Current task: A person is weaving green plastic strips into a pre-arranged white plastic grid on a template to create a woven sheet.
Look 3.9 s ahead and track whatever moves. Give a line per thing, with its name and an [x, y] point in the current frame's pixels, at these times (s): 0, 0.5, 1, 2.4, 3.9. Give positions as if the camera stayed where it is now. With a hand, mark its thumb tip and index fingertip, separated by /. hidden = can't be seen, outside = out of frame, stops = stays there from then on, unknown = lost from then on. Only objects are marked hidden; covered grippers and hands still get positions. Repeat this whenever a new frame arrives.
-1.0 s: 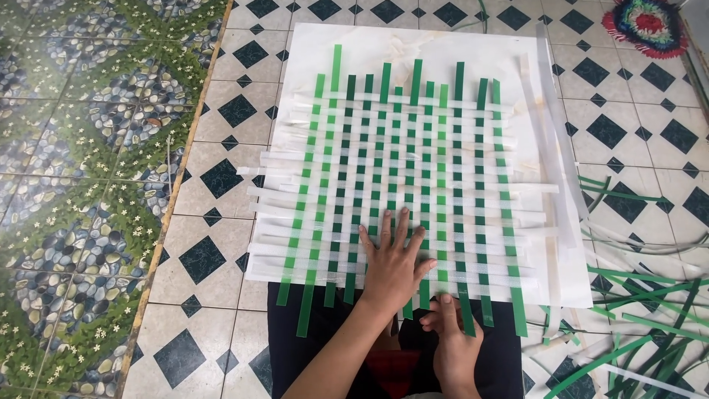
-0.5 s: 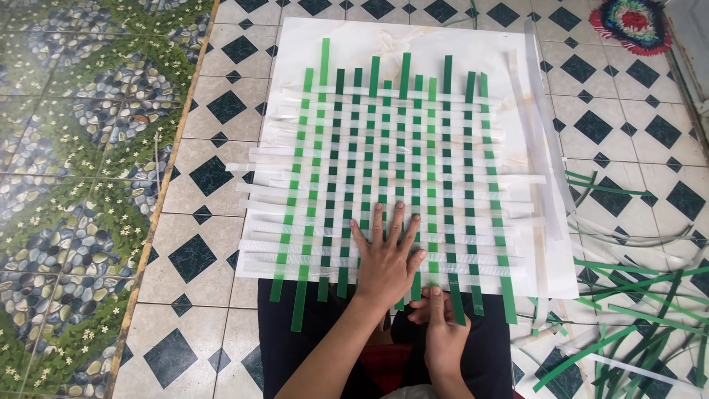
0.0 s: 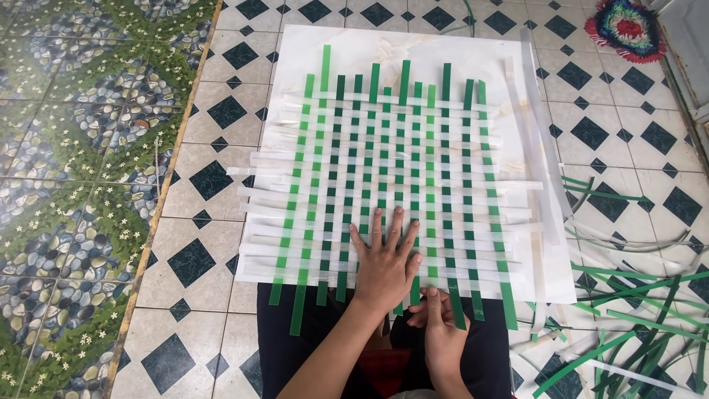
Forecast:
right hand: [433, 289]/[419, 291] [435, 288]/[419, 302] [434, 292]/[419, 307] stops

